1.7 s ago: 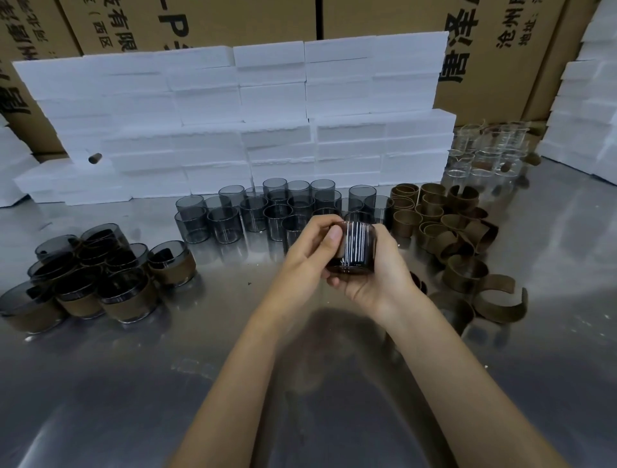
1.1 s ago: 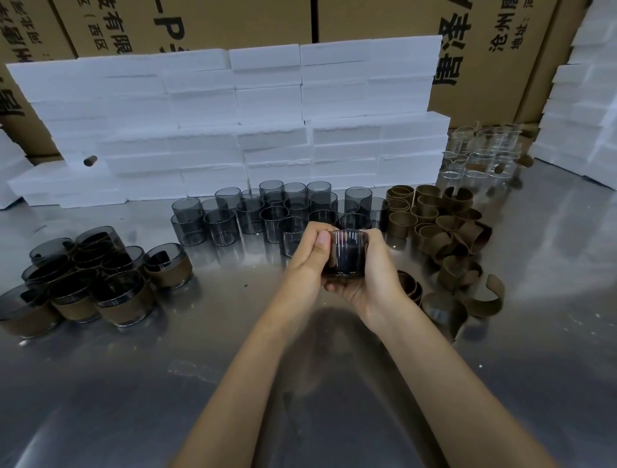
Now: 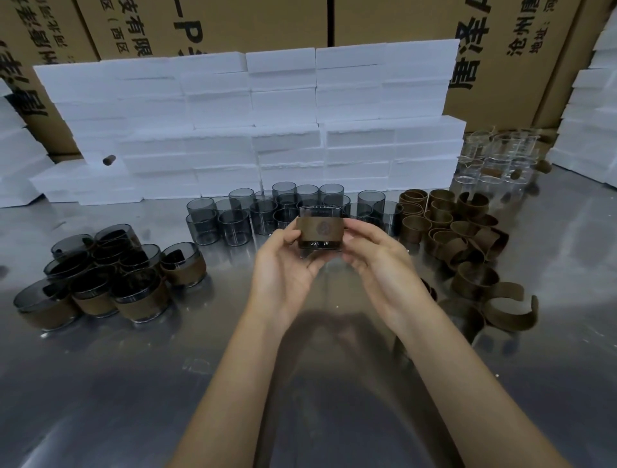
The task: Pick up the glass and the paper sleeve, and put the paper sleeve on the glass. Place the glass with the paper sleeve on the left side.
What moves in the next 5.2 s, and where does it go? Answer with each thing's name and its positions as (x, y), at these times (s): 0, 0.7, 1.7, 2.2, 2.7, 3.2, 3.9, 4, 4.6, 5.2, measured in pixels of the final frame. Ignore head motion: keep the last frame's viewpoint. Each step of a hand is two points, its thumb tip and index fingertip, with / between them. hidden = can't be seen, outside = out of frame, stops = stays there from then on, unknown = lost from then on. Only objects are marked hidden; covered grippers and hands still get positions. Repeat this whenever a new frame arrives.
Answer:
smoky glass cup: (320, 230) (231, 265) (168, 266) stops
brown paper sleeve: (320, 230) hidden (173, 274) stops
smoky glass cup: (306, 239) (306, 239) (306, 239) (306, 239) (322, 247) (345, 238) (335, 233) (340, 234) (342, 240) (342, 241)
left hand: (305, 237)/(319, 220) (254, 266)/(210, 249) (243, 258)/(217, 237) (310, 261)/(302, 230) (330, 243)/(297, 232) (332, 231)/(334, 229) (351, 225)/(336, 233) (351, 226)/(351, 239) (323, 233)/(315, 216) (344, 221)/(349, 229)
right hand: (345, 241)/(340, 222) (337, 264)/(332, 254) (336, 258)/(332, 256) (337, 256)/(333, 256) (336, 230)/(340, 242) (368, 214)/(329, 231) (345, 218)/(347, 216) (340, 212)/(331, 216) (367, 224)/(336, 238) (349, 209)/(323, 228)

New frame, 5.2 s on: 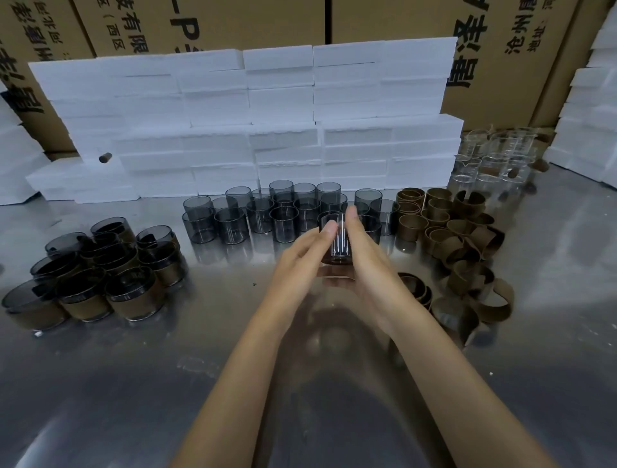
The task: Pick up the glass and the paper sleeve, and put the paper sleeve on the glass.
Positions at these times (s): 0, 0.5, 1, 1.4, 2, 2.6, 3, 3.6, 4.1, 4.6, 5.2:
smoky glass cup: (337, 239) (338, 236) (339, 229) (316, 244) (333, 234) (331, 239) (320, 252) (313, 253) (311, 256) (319, 256) (336, 245)
brown paper sleeve: (411, 229) (411, 229) (411, 229) (411, 229) (411, 229) (411, 229) (416, 228) (422, 227) (322, 236) (325, 253) (335, 250)
left hand: (339, 219)/(344, 227) (313, 227)/(321, 212) (336, 248)/(331, 209) (325, 225)/(316, 222) (339, 238)/(322, 204) (308, 218)/(319, 213) (307, 231)/(316, 231) (310, 234)/(316, 234) (303, 232)/(326, 235) (324, 243)/(323, 230) (347, 242)/(342, 220)
right hand: (345, 207)/(319, 226) (362, 226)/(342, 221) (359, 223)/(336, 231) (341, 233)/(324, 231) (353, 228)/(335, 234) (321, 231)/(335, 239) (393, 240)/(376, 220) (415, 223)/(409, 216) (338, 240)/(341, 237) (343, 237)/(342, 228) (338, 209)/(330, 220)

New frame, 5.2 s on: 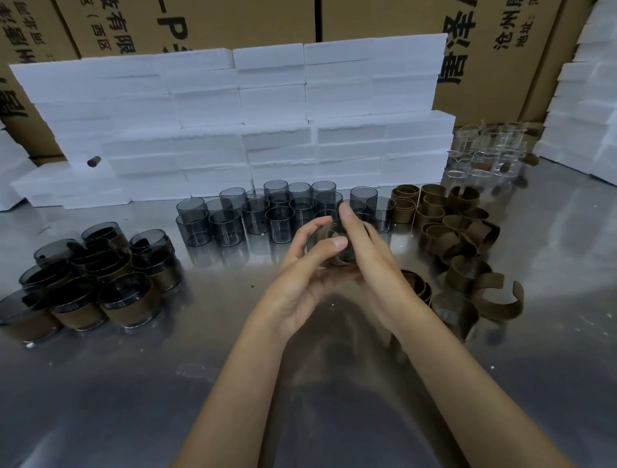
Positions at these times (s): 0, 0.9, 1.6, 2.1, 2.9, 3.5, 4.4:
smoky glass cup: (335, 245) (320, 255) (340, 278) (343, 286) (348, 275) (360, 262) (316, 237)
brown paper sleeve: (335, 250) (320, 258) (340, 268) (343, 272) (334, 275) (342, 262) (316, 239)
left hand: (347, 241)/(340, 219) (293, 217)/(325, 242) (319, 231)/(331, 254) (323, 232)/(324, 266) (330, 210)/(335, 261) (331, 224)/(339, 232) (293, 212)/(310, 210)
right hand: (337, 209)/(328, 219) (329, 227)/(318, 230) (340, 232)/(333, 252) (331, 238)/(328, 253) (334, 228)/(320, 254) (379, 215)/(341, 239) (323, 244)/(323, 208)

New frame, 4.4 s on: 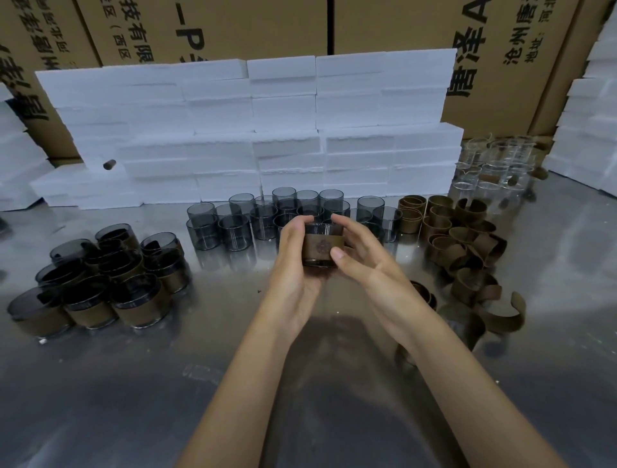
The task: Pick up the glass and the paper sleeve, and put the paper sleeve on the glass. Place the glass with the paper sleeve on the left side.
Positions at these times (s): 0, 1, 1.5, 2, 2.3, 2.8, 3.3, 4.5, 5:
smoky glass cup: (323, 245) (211, 271) (184, 286) (171, 284) stops
brown paper sleeve: (323, 247) (223, 283) (184, 298) (174, 292) stops
smoky glass cup: (204, 234) (204, 234) (204, 234) (204, 234) (204, 232) (213, 220) (338, 239) (349, 240) (351, 243)
left hand: (300, 220)/(317, 218) (243, 267)/(216, 253) (240, 266)/(227, 265) (235, 266)/(210, 236) (221, 253)/(197, 220) (227, 218)/(214, 216) (324, 235)/(328, 231) (329, 224)/(341, 236) (335, 224)/(337, 232)
right hand: (329, 252)/(330, 217) (323, 274)/(330, 252) (331, 273)/(331, 259) (329, 283)/(324, 276) (328, 282)/(321, 275) (330, 277)/(324, 274) (335, 223)/(328, 226) (355, 219)/(333, 237) (374, 223)/(333, 247)

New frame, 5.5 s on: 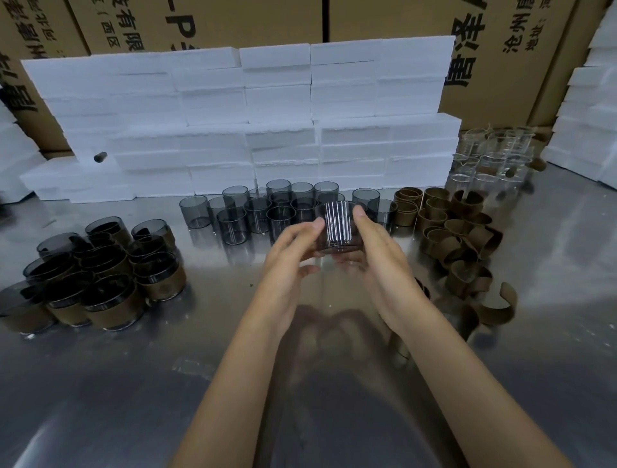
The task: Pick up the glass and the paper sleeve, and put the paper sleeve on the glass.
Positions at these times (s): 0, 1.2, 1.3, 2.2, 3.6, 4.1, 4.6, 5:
smoky glass cup: (339, 226) (338, 231) (336, 231) (339, 235) (335, 246) (337, 248) (333, 249) (331, 249)
brown paper sleeve: (406, 289) (406, 289) (406, 289) (406, 289) (406, 289) (392, 273) (389, 271) (381, 272)
brown paper sleeve: (412, 303) (412, 303) (412, 303) (412, 303) (412, 303) (389, 286) (384, 283) (375, 282)
left hand: (320, 225)/(326, 228) (333, 245)/(325, 212) (342, 249)/(327, 212) (329, 248)/(325, 212) (333, 235)/(330, 222) (335, 238)/(330, 225) (331, 238)/(325, 226) (330, 237)/(325, 226)
right hand: (354, 211)/(338, 225) (358, 226)/(337, 234) (357, 228)/(336, 230) (358, 230)/(338, 235) (397, 233)/(386, 233) (402, 266)/(397, 254) (385, 253)/(389, 253) (371, 255)/(376, 262)

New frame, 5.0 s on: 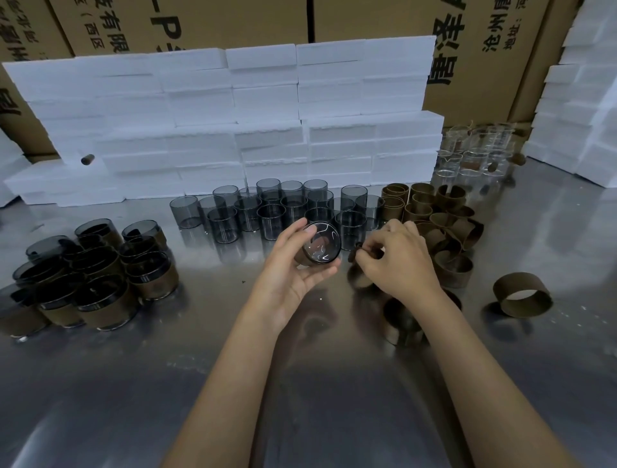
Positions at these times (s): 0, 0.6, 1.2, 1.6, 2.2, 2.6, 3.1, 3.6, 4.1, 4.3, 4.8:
smoky glass cup: (319, 243) (303, 246) (307, 243) (326, 249) (335, 239) (306, 255) (339, 276) (339, 283) (340, 273) (340, 269) (357, 263)
brown paper sleeve: (367, 263) (345, 207) (316, 229) (327, 252) (334, 251) (306, 257) (336, 262) (337, 267) (330, 267) (322, 269) (339, 261)
brown paper sleeve: (362, 274) (349, 259) hidden hidden hidden hidden hidden hidden hidden hidden hidden
left hand: (318, 232)/(313, 221) (300, 225)/(305, 229) (314, 226)/(306, 222) (340, 238)/(332, 227) (328, 219)/(336, 226) (289, 227)/(297, 240) (321, 226)/(329, 254) (326, 231)/(331, 260) (321, 211)/(321, 262) (315, 212)/(334, 253) (297, 215)/(327, 237)
right hand: (359, 248)/(364, 255) (358, 220)/(355, 216) (326, 231)/(322, 220) (330, 209)/(314, 225) (351, 205)/(332, 231) (318, 223)/(310, 233) (335, 228)/(341, 249) (325, 235)/(327, 247) (335, 222)/(332, 247) (335, 225)/(313, 252) (362, 241)/(333, 244)

